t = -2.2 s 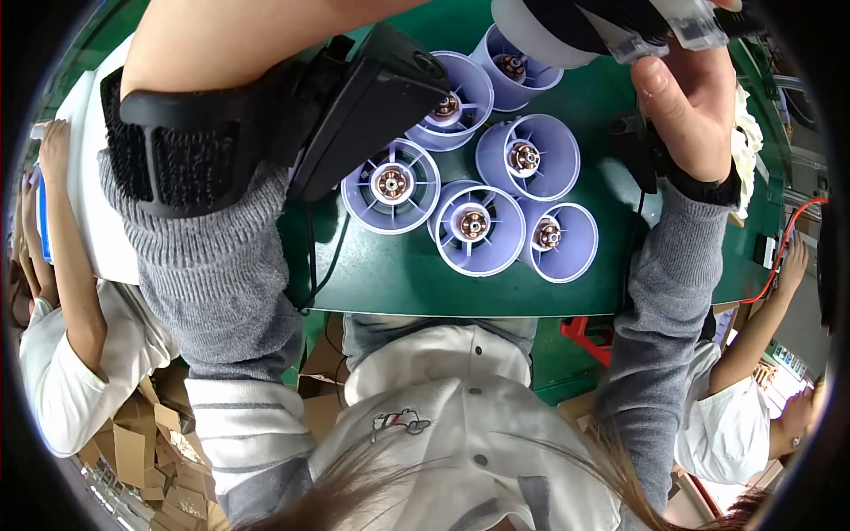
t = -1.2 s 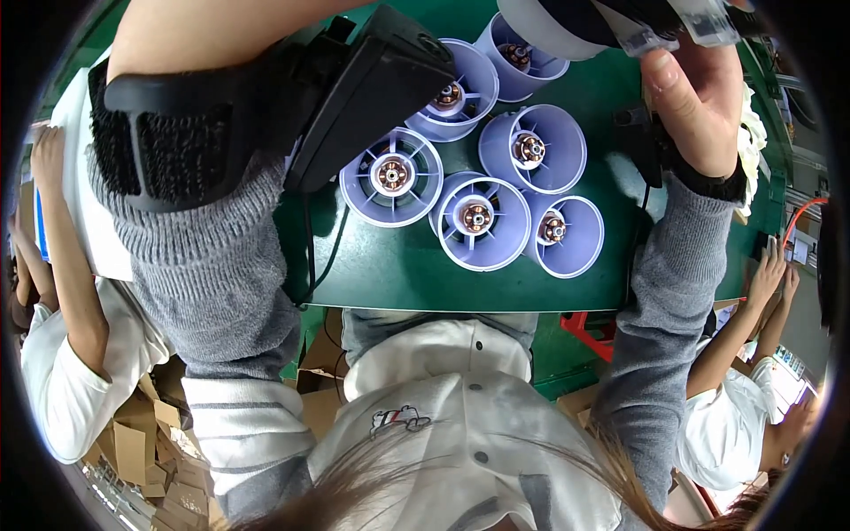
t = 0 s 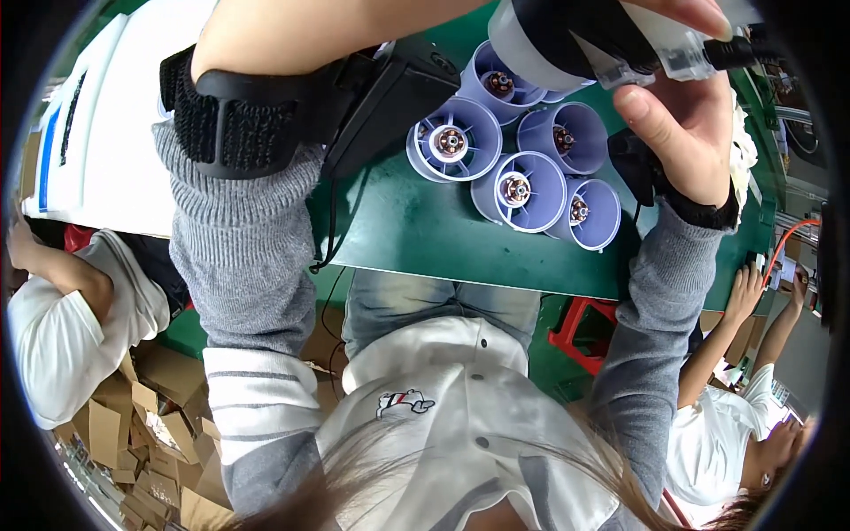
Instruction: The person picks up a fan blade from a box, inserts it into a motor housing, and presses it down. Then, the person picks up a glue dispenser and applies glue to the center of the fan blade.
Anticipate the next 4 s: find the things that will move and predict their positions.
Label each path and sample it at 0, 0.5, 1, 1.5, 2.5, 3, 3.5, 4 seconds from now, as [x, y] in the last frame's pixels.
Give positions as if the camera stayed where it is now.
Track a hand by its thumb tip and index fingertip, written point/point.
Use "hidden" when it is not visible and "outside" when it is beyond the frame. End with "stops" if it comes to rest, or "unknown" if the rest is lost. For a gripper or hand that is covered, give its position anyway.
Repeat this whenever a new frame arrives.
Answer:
white glue dispenser bottle with black tape: [591, 37] [586, 45] [586, 45] [591, 49] [630, 92] [629, 90] [626, 87] [618, 72]
left hand: [656, 27]/outside [649, 44]/outside [641, 45]/outside [626, 43]/outside [625, 30]/outside [620, 33]/outside [612, 32]/outside [603, 26]/outside
right hand: [629, 105]/[629, 9] [613, 106]/outside [603, 120]/outside [643, 109]/[648, 14] [663, 143]/[675, 76] [665, 127]/[681, 67] [669, 141]/[680, 73] [632, 126]/[635, 42]

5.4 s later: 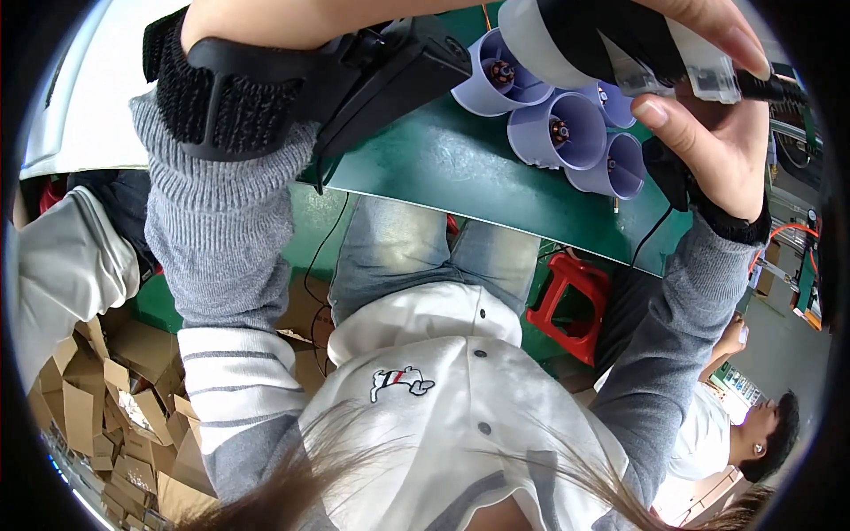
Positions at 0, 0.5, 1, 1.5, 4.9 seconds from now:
white glue dispenser bottle with black tape: [611, 46] [650, 56] [657, 99] [648, 88] [680, 130]
right hand: [614, 130]/outside [669, 131]/[674, 54] [683, 156]/[679, 72] [650, 156]/[661, 36] [700, 182]/[705, 112]

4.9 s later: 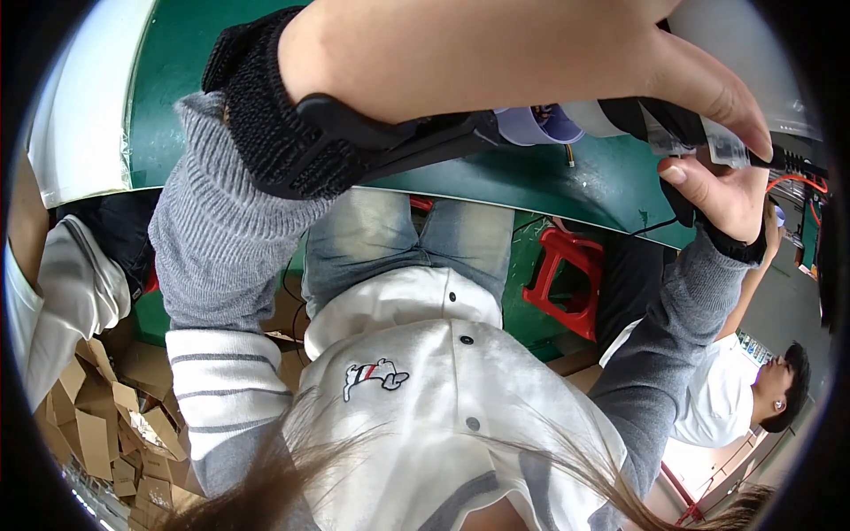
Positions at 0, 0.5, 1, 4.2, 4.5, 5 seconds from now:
white glue dispenser bottle with black tape: [651, 122] [655, 108] outside hidden hidden hidden
white fan blade: hidden hidden hidden [691, 93] [745, 147] [760, 251]
right hand: [670, 172]/[678, 104] [667, 157]/[673, 70] [684, 115]/[676, 92] [676, 100]/[677, 83] [727, 151]/[728, 132] [707, 237]/[717, 189]

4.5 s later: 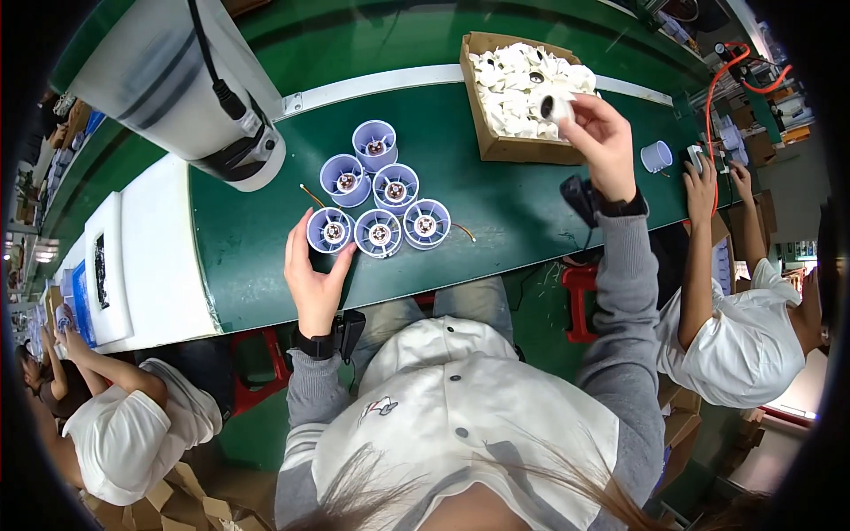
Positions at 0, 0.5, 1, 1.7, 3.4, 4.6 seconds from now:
purple motor housing: [329, 231] [325, 237] [321, 246] [324, 244] [272, 230] [272, 230]
white fan blade: [555, 108] [526, 198] [335, 235] [334, 228] [284, 223] [284, 223]
white fan blade: hidden hidden hidden hidden [520, 196] [382, 231]
left hand: [348, 246]/[311, 213] [348, 246]/[310, 217] [362, 240]/[325, 215] [365, 237]/[327, 212] [404, 243]/[349, 202] [411, 239]/[362, 201]
right hand: [571, 118]/[564, 100] [536, 216]/[516, 178] [354, 235]/[336, 222] [351, 229]/[345, 218] [535, 212]/[513, 179] [404, 227]/[395, 221]

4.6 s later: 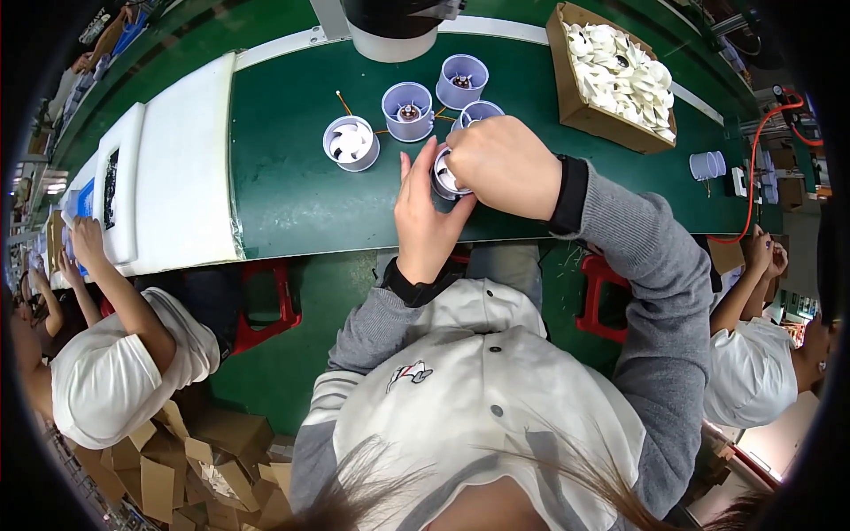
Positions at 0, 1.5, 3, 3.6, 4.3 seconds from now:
purple motor housing: [408, 112] [412, 113] [409, 117] [415, 130] [417, 133]
white fan blade: [450, 173] [462, 185] stops
white fan blade: hidden hidden hidden [609, 63] [664, 155]
left hand: [472, 190]/[433, 138] [411, 134]/[402, 83] [412, 138]/[403, 87] [412, 155]/[413, 100] [410, 158]/[399, 105]
right hand: [471, 175]/[463, 167] [621, 77]/[617, 60] [606, 59]/[599, 50] [615, 74]/[606, 57] [676, 169]/[639, 109]

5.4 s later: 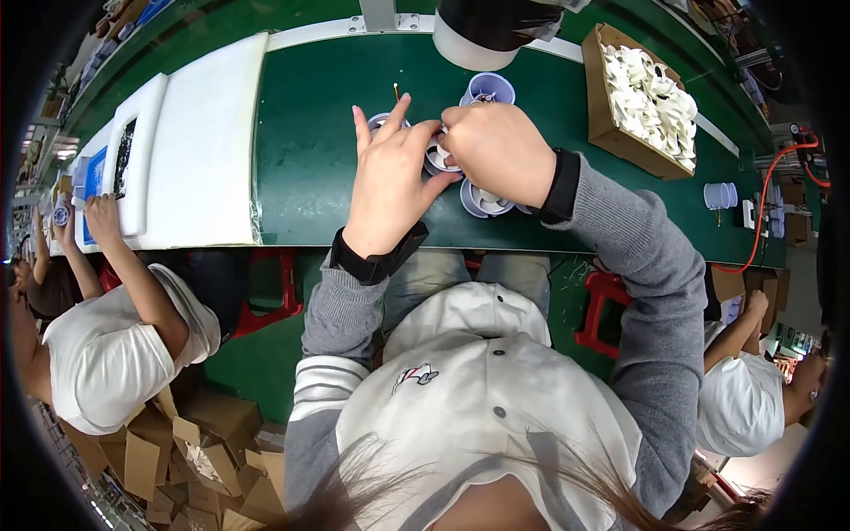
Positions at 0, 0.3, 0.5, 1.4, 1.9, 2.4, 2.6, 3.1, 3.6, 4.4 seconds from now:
purple motor housing: [442, 157] [444, 156] [447, 164] [446, 163] [452, 164] [460, 156] [456, 159] [444, 160] [453, 160] [453, 160]
left hand: [446, 175]/[437, 124] [448, 173]/[440, 130] [450, 179]/[443, 136] [454, 179]/[446, 130] [455, 182]/[449, 138] [462, 178]/[458, 139] [456, 187]/[456, 155] [443, 191]/[443, 158] [450, 205]/[451, 176] [452, 210]/[451, 195]
right hand: [458, 158]/[451, 147] [462, 157]/[455, 147] [467, 166]/[465, 155] [467, 165]/[466, 154] [476, 170]/[471, 158] [497, 165]/[491, 152] [550, 211]/[543, 194] [658, 137]/[657, 129] [670, 118]/[672, 103] [694, 132]/[694, 127]

